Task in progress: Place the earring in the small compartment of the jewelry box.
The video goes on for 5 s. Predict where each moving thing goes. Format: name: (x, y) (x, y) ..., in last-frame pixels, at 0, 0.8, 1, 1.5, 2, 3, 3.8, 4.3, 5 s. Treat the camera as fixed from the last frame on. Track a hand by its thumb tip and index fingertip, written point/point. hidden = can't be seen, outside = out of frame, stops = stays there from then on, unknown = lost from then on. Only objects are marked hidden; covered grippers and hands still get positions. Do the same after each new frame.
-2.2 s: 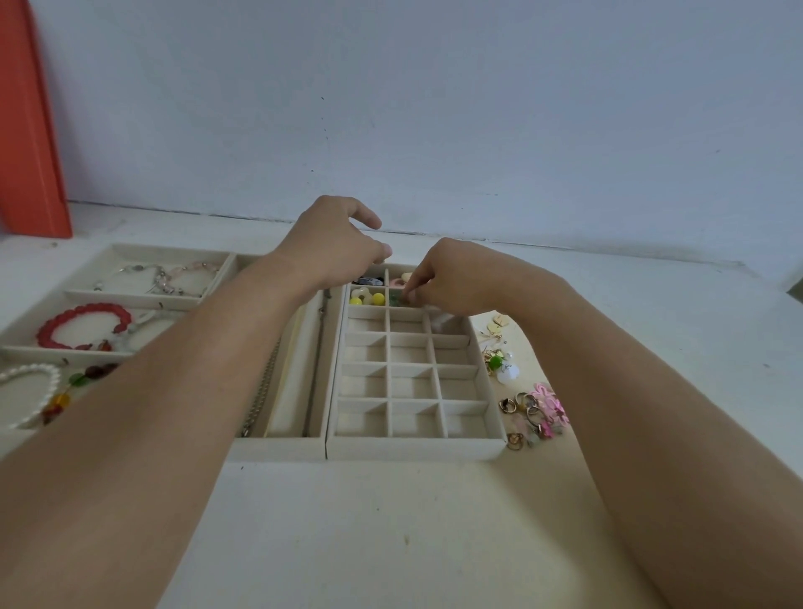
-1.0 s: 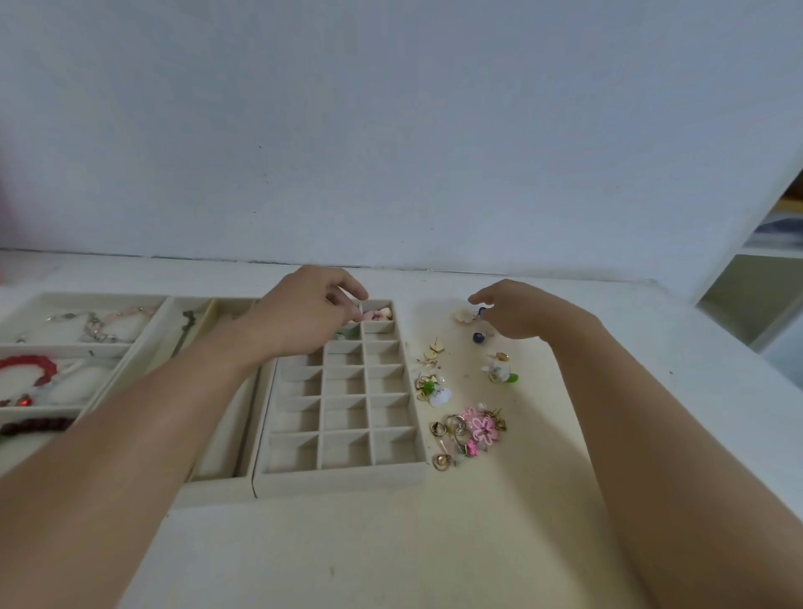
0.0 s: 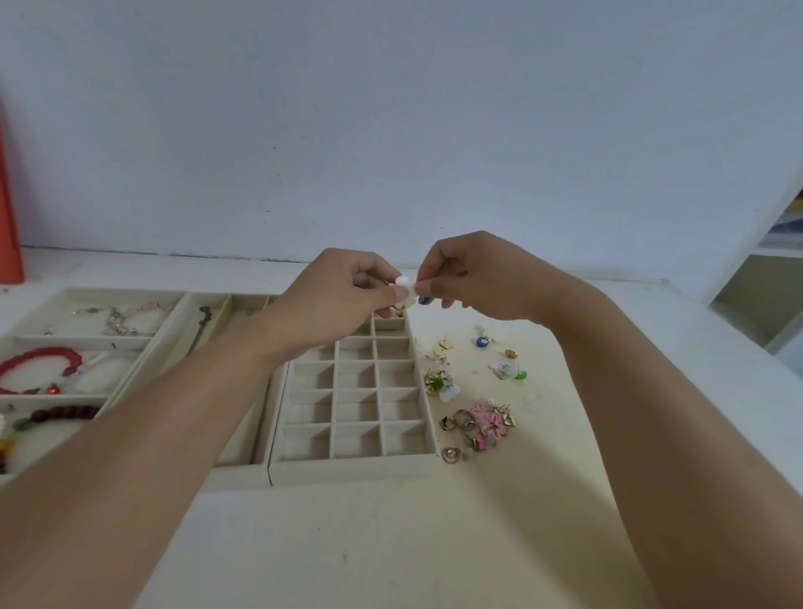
white flower earring with red center and blue bead: (409, 294) (387, 313) (388, 314) (387, 321) (370, 306) (360, 313) (349, 293) (348, 294) (356, 298)
white flower earring with red center and blue bead: (483, 338) (488, 336) (458, 298) (395, 303) (388, 281) (390, 281) (388, 329) stops
left hand: (404, 290)/(400, 285) (388, 282)/(384, 290) (378, 289)/(392, 295) (395, 286)/(402, 299) (379, 272)/(377, 283) (376, 282)/(374, 291) (358, 270)/(360, 272) (358, 272)/(359, 272) (351, 277)/(364, 275)
right hand: (417, 283)/(422, 286) (486, 327)/(494, 322) (457, 297)/(463, 293) (402, 303)/(410, 292) (418, 289)/(408, 272) (394, 275)/(388, 282) (389, 315)/(388, 327) (386, 330)/(387, 323) (416, 306)/(385, 307)

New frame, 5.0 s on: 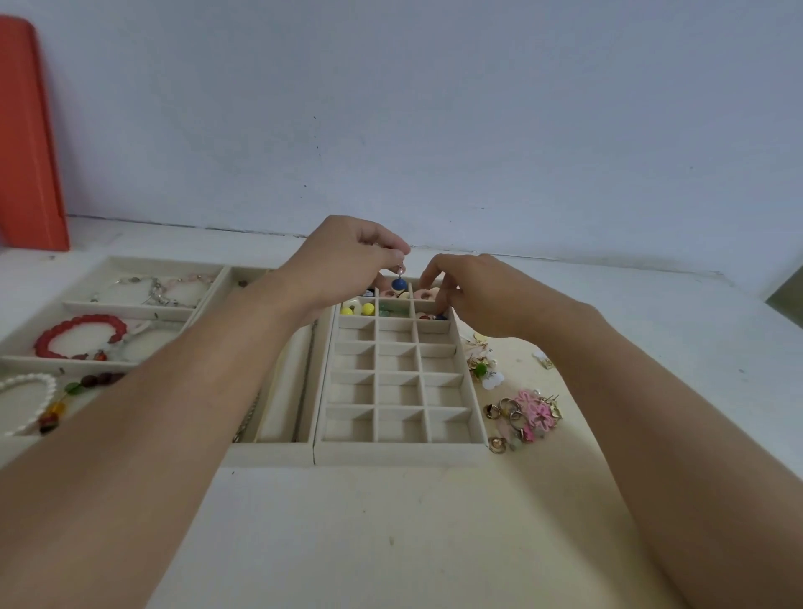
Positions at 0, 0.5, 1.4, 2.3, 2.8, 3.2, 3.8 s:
white flower earring with red center and blue bead: (399, 278) (400, 279) (402, 283) (402, 284) (404, 280) (411, 261) (410, 256)
left hand: (394, 255)/(408, 254) (397, 257)/(411, 254) (401, 262)/(413, 260) (397, 262)/(415, 261) (392, 256)/(415, 259) (411, 251)/(405, 243) (408, 245)/(403, 242)
right hand: (458, 289)/(425, 288) (431, 293)/(406, 284) (439, 279)/(422, 278) (444, 303)/(419, 290) (459, 290)/(425, 281) (415, 283)/(419, 246) (447, 301)/(439, 307)

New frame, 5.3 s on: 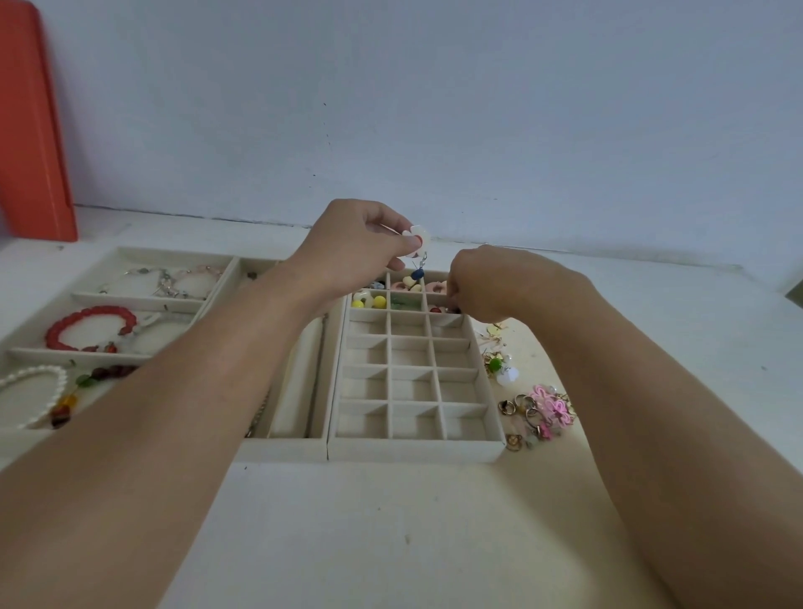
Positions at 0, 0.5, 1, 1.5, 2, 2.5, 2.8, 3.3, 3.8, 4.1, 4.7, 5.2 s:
white flower earring with red center and blue bead: (418, 251) (424, 254) (429, 245) (433, 251) (440, 299) (440, 304) stops
left hand: (419, 240)/(413, 237) (422, 244)/(415, 240) (432, 236)/(429, 236) (427, 249)/(425, 249) (420, 261)/(420, 257) (421, 263)/(423, 260) (426, 266)/(426, 262) stops
right hand: (466, 291)/(466, 301) (459, 260)/(451, 266) (424, 271)/(425, 257) (437, 253)/(444, 260) (439, 280)/(441, 288) (436, 288)/(437, 298) (435, 301)/(442, 298) (458, 298)/(447, 291) (448, 303)/(446, 298) (443, 299)/(453, 299) (437, 299)/(427, 298) (455, 296)/(445, 300)

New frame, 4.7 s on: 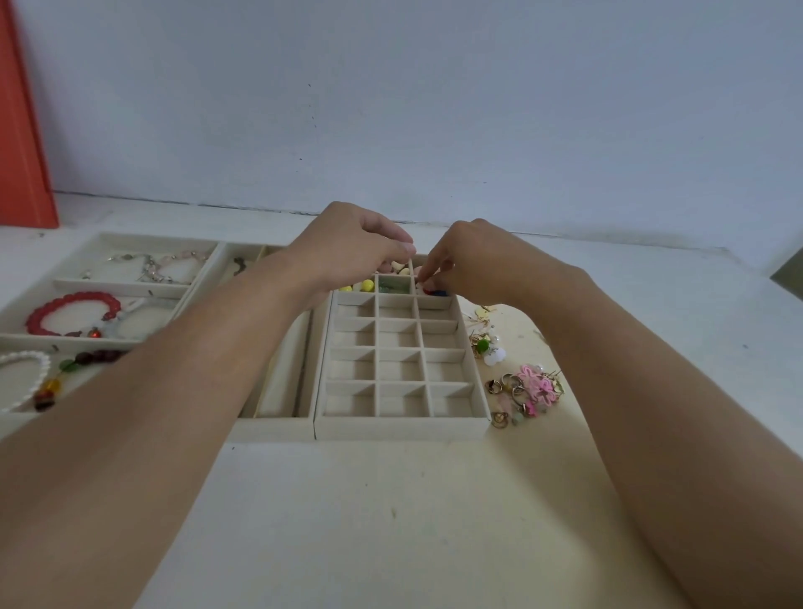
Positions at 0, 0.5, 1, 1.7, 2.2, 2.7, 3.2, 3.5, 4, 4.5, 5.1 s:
left hand: (415, 250)/(413, 247) (414, 253)/(414, 250) (415, 253)/(413, 249) (413, 250)/(414, 248) (411, 251)/(412, 250) (422, 282)/(434, 296) (418, 282)/(432, 289) (416, 282)/(429, 289) (416, 286)/(427, 287) (397, 253)/(410, 257) (433, 268)/(436, 267)
right hand: (425, 282)/(415, 281) (444, 279)/(434, 284) (435, 286)/(439, 282) (440, 273)/(438, 272) (444, 279)/(439, 277) (445, 271)/(442, 272) (442, 280)/(434, 278) (434, 276)/(435, 275) (449, 267)/(440, 270) (500, 267)/(485, 263) (541, 339)/(548, 327)

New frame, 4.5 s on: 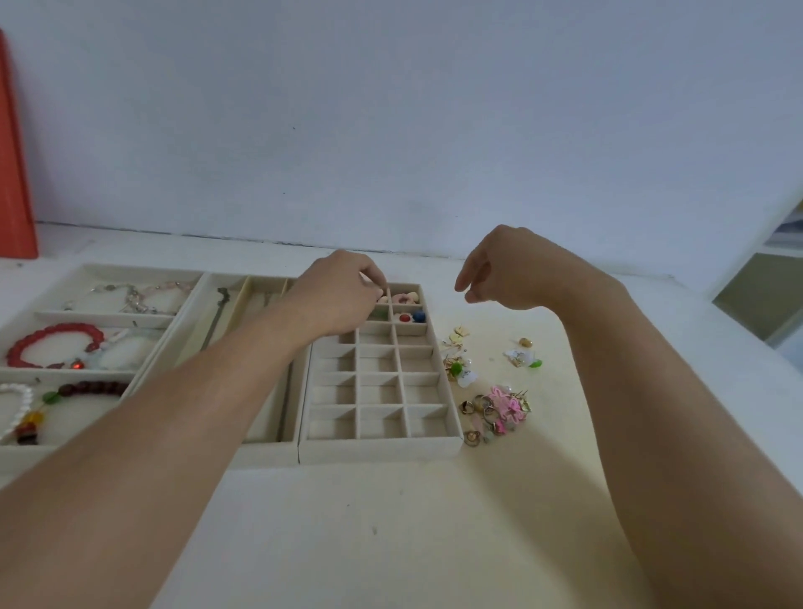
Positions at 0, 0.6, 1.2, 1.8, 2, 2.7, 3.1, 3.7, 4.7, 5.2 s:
white flower earring with green leaf: (523, 359) (521, 358) (481, 333) (468, 308) (465, 328) (468, 362) (463, 316) (434, 304) (430, 315) (429, 313)
left hand: (377, 283)/(388, 286) (409, 297)/(413, 296) (445, 325)/(447, 312) (468, 333)/(463, 324) (452, 315)/(453, 322) (444, 329)/(444, 328) (467, 336)/(459, 323) (445, 316)/(437, 306) (446, 318)/(434, 316) (445, 317)/(433, 315)
right hand: (471, 295)/(457, 292) (510, 361)/(516, 350) (481, 327)/(488, 331) (470, 309)/(470, 312) (470, 313)/(475, 318) (462, 369)/(464, 364) (457, 316)/(466, 322) (456, 379)/(453, 364) (443, 373)/(436, 373) (447, 379)/(445, 370)

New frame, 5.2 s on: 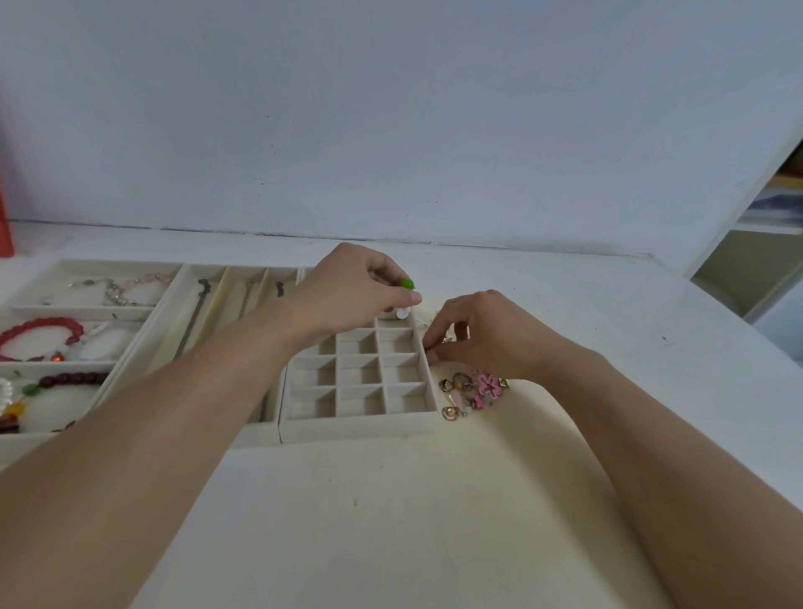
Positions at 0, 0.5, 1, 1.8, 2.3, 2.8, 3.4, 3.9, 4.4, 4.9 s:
white flower earring with green leaf: (405, 295) (401, 286) (336, 217) (260, 354) (259, 359) (273, 282) (284, 241) (294, 242) (302, 249) (310, 259)
white flower earring with green leaf: hidden hidden (397, 274) hidden hidden (314, 315) (303, 318) (310, 321) (317, 324) (317, 324)
left hand: (421, 299)/(410, 297) (417, 290)/(403, 289) (342, 213)/(336, 227) (275, 313)/(276, 304) (274, 361)/(266, 343) (284, 289)/(265, 284) (293, 246)/(275, 246) (300, 247)/(287, 246) (306, 263)/(295, 256) (307, 291)/(297, 257)
right hand: (427, 359)/(424, 351) (428, 350)/(425, 346) (387, 255)/(380, 264) (306, 311)/(309, 307) (304, 319)/(302, 317) (315, 306)/(315, 300) (312, 318)/(306, 322) (298, 319)/(316, 329) (303, 234)/(300, 256) (308, 258)/(316, 259)

